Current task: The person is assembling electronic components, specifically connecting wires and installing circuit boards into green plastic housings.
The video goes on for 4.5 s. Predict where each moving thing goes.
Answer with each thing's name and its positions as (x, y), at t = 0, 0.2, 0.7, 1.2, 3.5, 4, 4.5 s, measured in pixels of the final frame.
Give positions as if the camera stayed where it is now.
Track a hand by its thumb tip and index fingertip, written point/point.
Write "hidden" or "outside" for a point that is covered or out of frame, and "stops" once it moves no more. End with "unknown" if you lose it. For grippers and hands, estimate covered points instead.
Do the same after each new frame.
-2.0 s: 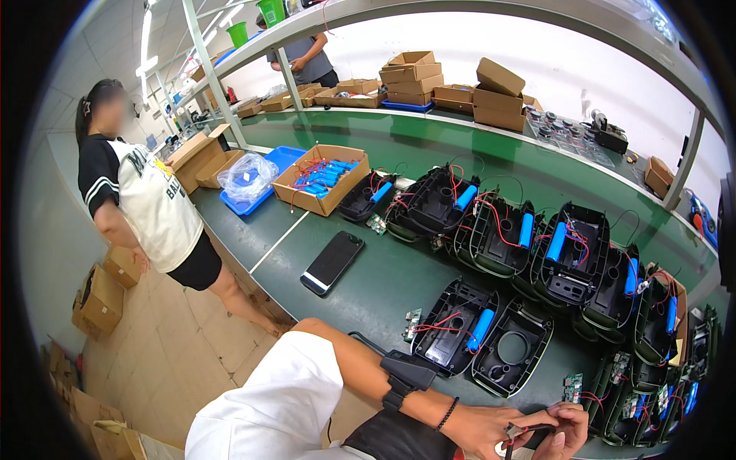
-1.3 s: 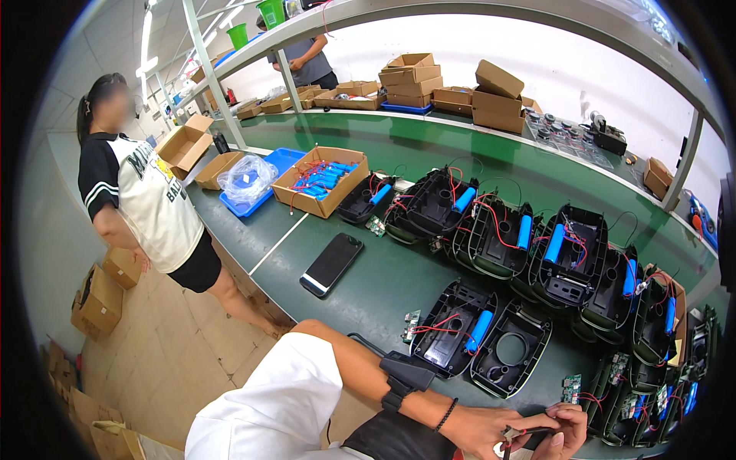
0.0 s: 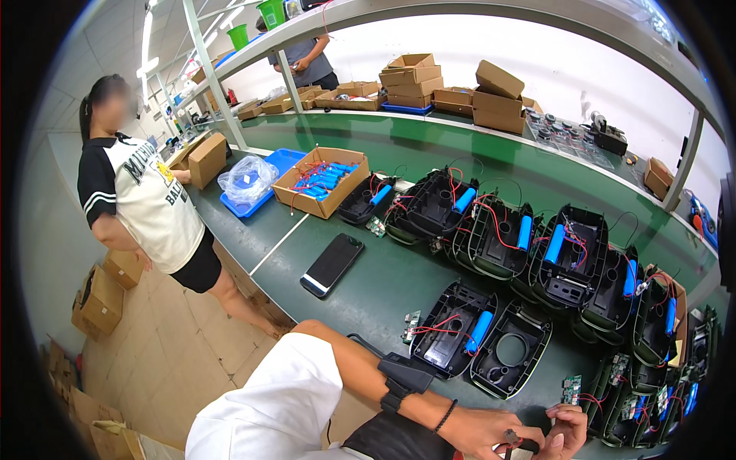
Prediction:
left hand: outside/(537, 451) outside/(546, 443) outside/(544, 446) outside/(554, 440) outside/(517, 454) (526, 459)/(536, 435) outside/(535, 455)

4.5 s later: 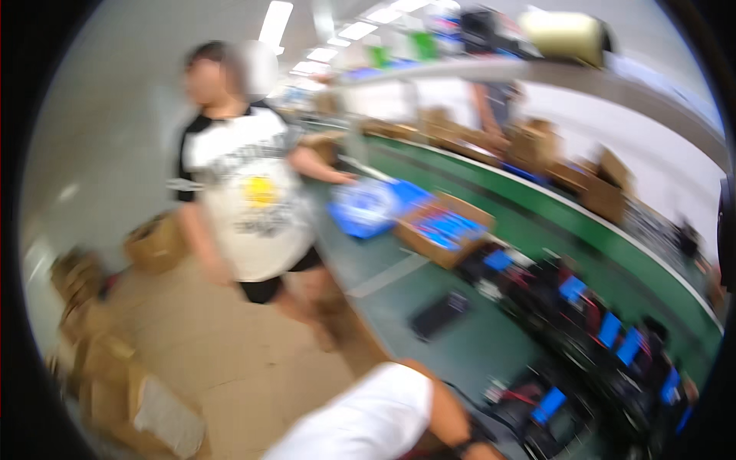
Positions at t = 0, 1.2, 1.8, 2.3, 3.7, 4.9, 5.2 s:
black-handled pliers: hidden hidden hidden hidden outside outside (545, 459)
left hand: outside outside/(553, 454) outside/(548, 457) outside/(549, 453) outside outside outside

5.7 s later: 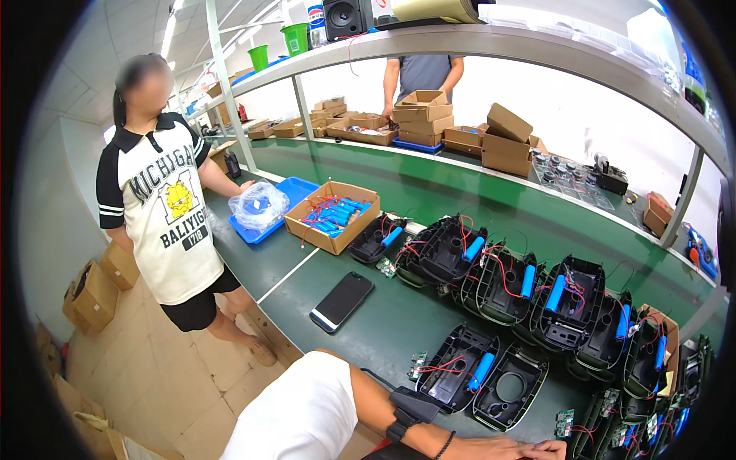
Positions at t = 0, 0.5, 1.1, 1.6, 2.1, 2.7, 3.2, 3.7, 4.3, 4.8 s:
black-handled pliers: (536, 448) (553, 448) hidden hidden (548, 437) (565, 445) (561, 447) (550, 446) stops
left hand: outside outside/(550, 439) outside/(548, 441) outside/(556, 422) outside/(549, 420) outside/(548, 423) outside/(543, 452) outside/(537, 456) outside/(543, 454) outside/(546, 451)
right hand: outside/(531, 448) (547, 458)/(552, 436) outside/(556, 426) outside/(564, 420) (543, 455)/(565, 426) (538, 456)/(566, 426) (531, 456)/(561, 427) (519, 458)/(552, 425) (508, 459)/(542, 428) (514, 458)/(548, 426)

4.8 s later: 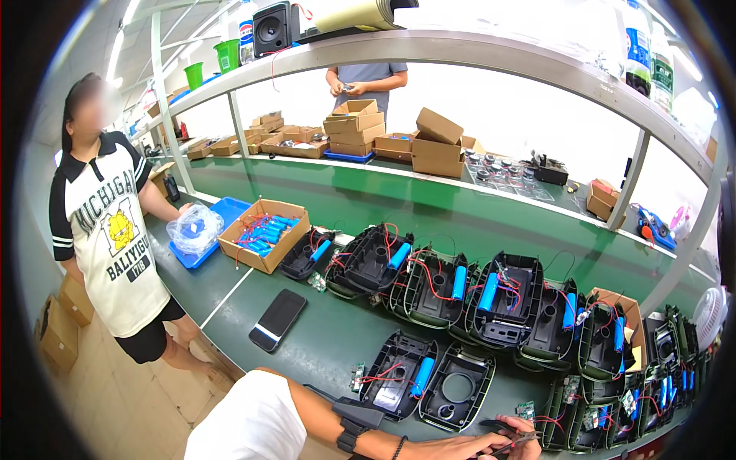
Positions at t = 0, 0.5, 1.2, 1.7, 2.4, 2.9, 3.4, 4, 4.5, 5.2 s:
black-handled pliers: (513, 440) (529, 434) (515, 434) (514, 433) (509, 435) (525, 433) (525, 436) (529, 436) (520, 440) (523, 439)
left hand: outside/(511, 445) outside/(507, 450) outside outside/(513, 456) outside outside outside outside outside outside
right hand: (480, 455)/(510, 420) (499, 448)/(522, 418) outside/(506, 421) outside/(509, 414) outside/(503, 420) outside/(514, 416) outside/(517, 419) outside/(522, 414) outside/(512, 420) outside/(514, 419)

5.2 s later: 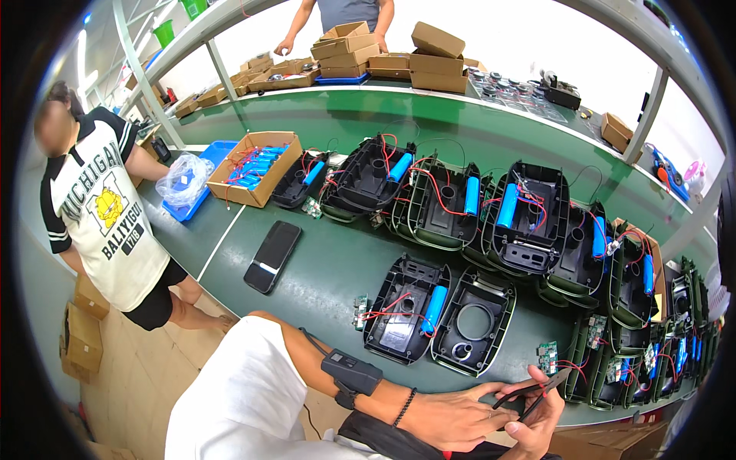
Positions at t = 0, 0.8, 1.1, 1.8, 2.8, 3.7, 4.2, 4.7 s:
left hand: (479, 438)/(506, 422) (481, 447)/(500, 428) (482, 445)/(499, 427) (476, 445)/(499, 429) (482, 446)/(512, 424) (480, 440)/(513, 408) stops
right hand: (505, 430)/(534, 363) (494, 428)/(520, 371) (497, 428)/(524, 368) (502, 429)/(520, 367) (497, 434)/(526, 370) (493, 424)/(529, 368) stops

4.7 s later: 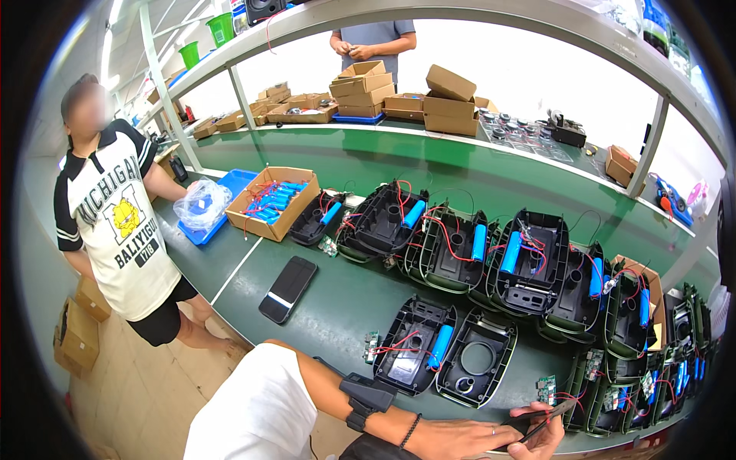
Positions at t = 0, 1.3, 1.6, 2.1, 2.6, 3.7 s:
black-handled pliers: (547, 415) (554, 402) (536, 409) (532, 411) stops
right hand: (508, 447)/(533, 400) (533, 445)/(541, 396) (512, 450)/(529, 401) (507, 448)/(528, 408) (509, 451)/(524, 406) (504, 457)/(527, 403)

